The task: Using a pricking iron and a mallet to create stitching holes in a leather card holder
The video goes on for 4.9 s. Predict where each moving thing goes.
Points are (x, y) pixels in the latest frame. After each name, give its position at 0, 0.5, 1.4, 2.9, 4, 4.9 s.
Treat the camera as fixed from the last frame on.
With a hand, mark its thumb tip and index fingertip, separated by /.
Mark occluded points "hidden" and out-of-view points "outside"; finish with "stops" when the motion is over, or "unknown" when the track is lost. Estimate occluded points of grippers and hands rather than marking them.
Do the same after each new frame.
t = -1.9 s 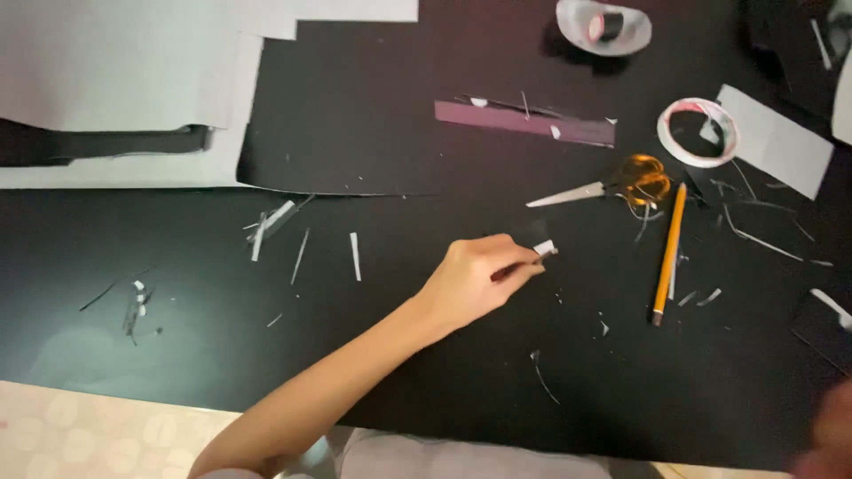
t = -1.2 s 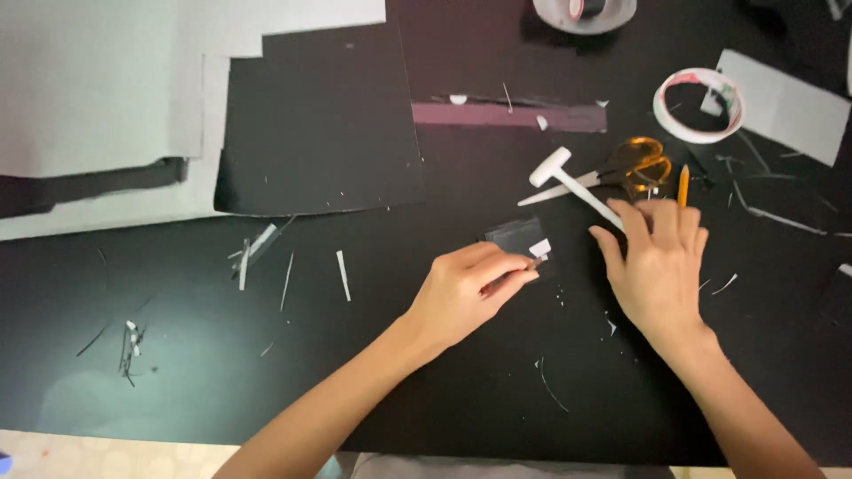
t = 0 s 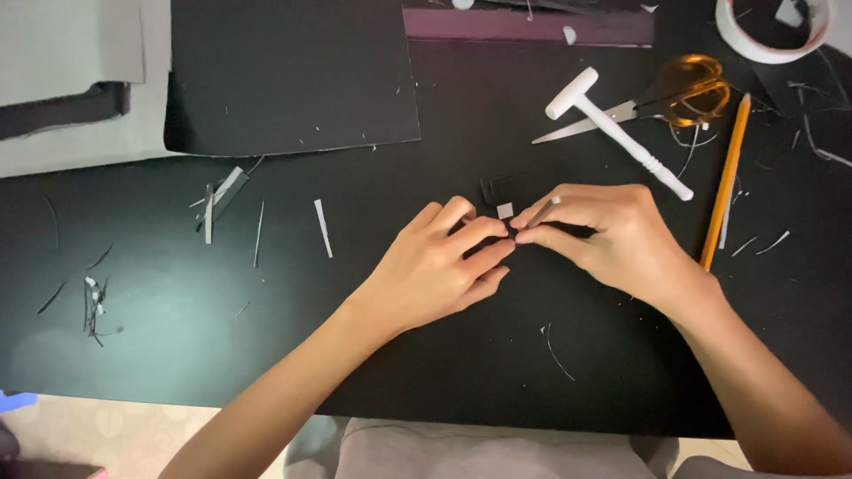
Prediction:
metal pricking iron: (539, 216) (569, 185) (538, 197) (539, 203) (538, 205) (556, 217)
left hand: (498, 262)/(504, 247) (490, 247)/(498, 246) (488, 250)/(497, 245) (485, 249)/(498, 244) (488, 252)/(498, 245) (558, 224)/(553, 220)
right hand: (520, 230)/(531, 237) (538, 212)/(536, 215) (524, 222)/(529, 224) (524, 225)/(534, 231) (522, 224)/(529, 233) (556, 236)/(563, 207)

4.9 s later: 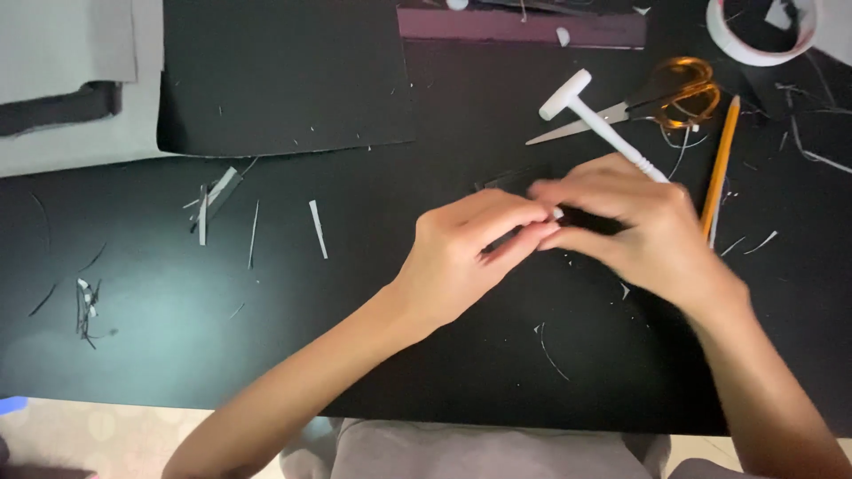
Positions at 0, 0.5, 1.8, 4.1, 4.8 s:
white mallet: (607, 133) (599, 142) (642, 238) (646, 250) outside
left hand: (549, 224)/(544, 219) (549, 227)/(544, 230) (548, 230)/(509, 212) (548, 233)/(495, 229) (542, 234)/(488, 229)
right hand: (548, 235)/(554, 207) (640, 162)/(647, 156) (696, 316)/(690, 283) outside (760, 339)/(789, 336)

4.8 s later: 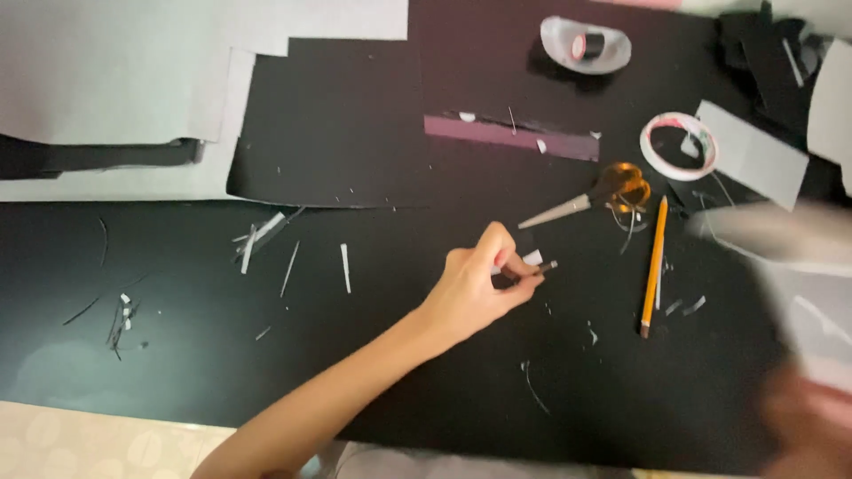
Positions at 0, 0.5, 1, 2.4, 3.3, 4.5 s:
white mallet: (805, 306) (745, 341) (763, 300) (590, 209) stops
metal pricking iron: (538, 270) (540, 273) (544, 272) (575, 242) (530, 261) (531, 261)
left hand: (533, 278)/(495, 268) (534, 277)/(496, 266) (538, 279)/(502, 270) (497, 311)/(502, 289) stops
right hand: (709, 398)/(731, 395) (720, 378)/(697, 370) (719, 370)/(713, 353) (550, 261)/(545, 258) (523, 272)/(524, 278) (524, 272)/(525, 279)

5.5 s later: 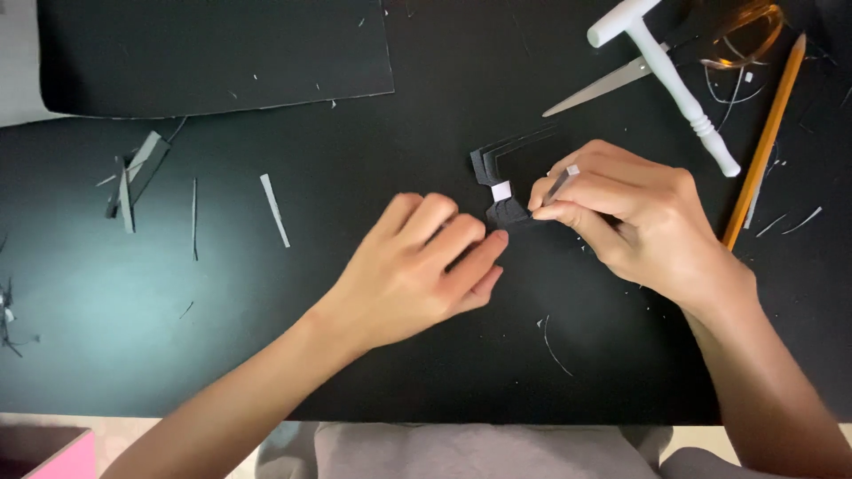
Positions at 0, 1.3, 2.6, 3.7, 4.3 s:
white mallet: (667, 75) (667, 75) (841, 29) (728, 232) (709, 225)
metal pricking iron: (554, 190) (565, 186) (576, 189) (577, 192) (575, 197)
black leather card holder: (522, 178) (540, 177) (540, 185) stops
left hand: (497, 255)/(494, 237) (508, 252)/(515, 223) (578, 207)/(577, 197) (571, 215)/(574, 200) (570, 217)/(575, 202)
right hand: (542, 200)/(550, 219) (543, 210)/(543, 213) (802, 123)/(789, 124) (755, 315)/(766, 313) (741, 316)/(754, 304)

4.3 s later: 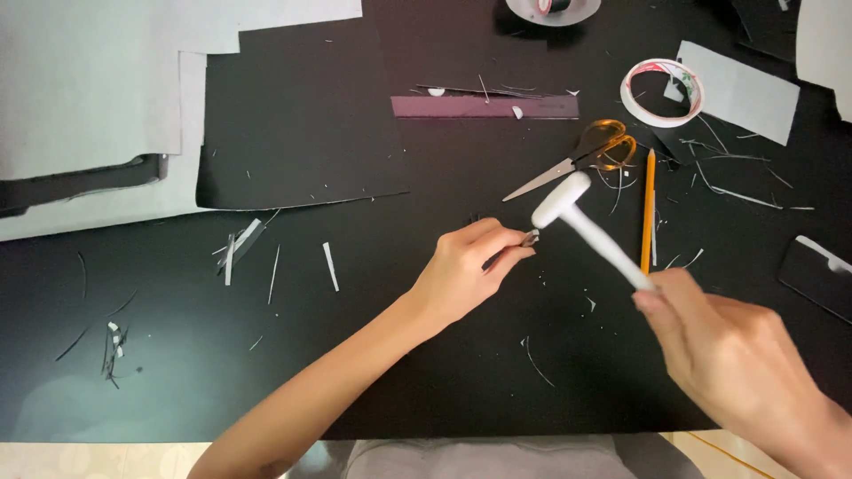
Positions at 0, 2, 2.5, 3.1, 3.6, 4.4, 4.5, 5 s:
white mallet: (603, 245) (610, 261) (614, 262) (657, 244) (712, 220) (569, 196) stops
metal pricking iron: (527, 239) (526, 240) (525, 238) (532, 238) (526, 244) (525, 248) (528, 249) (548, 228)
left hand: (527, 253)/(527, 242) (531, 254)/(530, 244) (529, 255)/(527, 246) (533, 253)/(529, 243) (528, 258)/(525, 249) (481, 271)/(490, 270) (483, 269)/(482, 274) (478, 275)/(488, 270)
right hand: (648, 308)/(654, 300) (690, 333)/(693, 322) (625, 313)/(632, 310) (646, 340)/(646, 329) (688, 277)/(674, 287) (508, 263)/(505, 253) (512, 264)/(511, 260) (528, 244)/(527, 251)

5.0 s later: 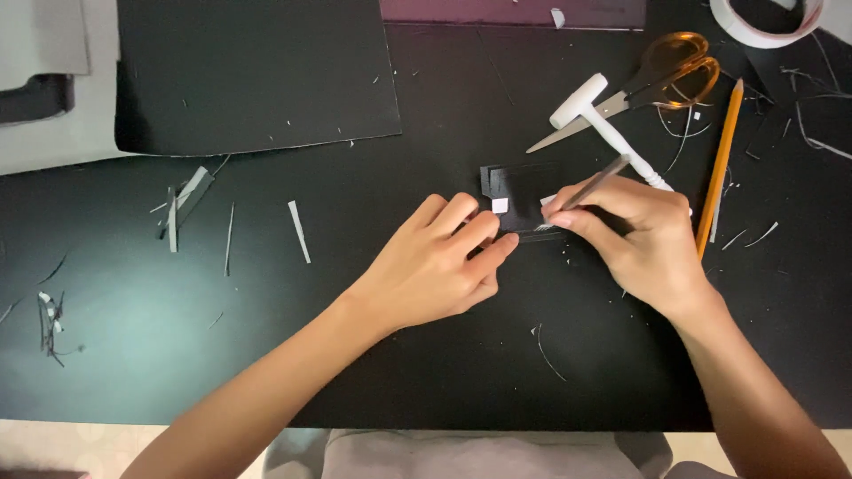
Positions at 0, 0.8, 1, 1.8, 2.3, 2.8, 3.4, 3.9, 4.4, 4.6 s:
metal pricking iron: (586, 190) (562, 198) (559, 200) (564, 201) (560, 201) (560, 200) (561, 202) (556, 204) (570, 205) (572, 205)
right hand: (557, 211)/(554, 219) (541, 219)/(541, 223) (541, 219)/(541, 224) (543, 217)/(542, 224) (544, 217)/(545, 226) (542, 217)/(543, 225) (543, 219)/(542, 227) (539, 223)/(545, 229) (548, 215)/(547, 230) (551, 214)/(546, 231)

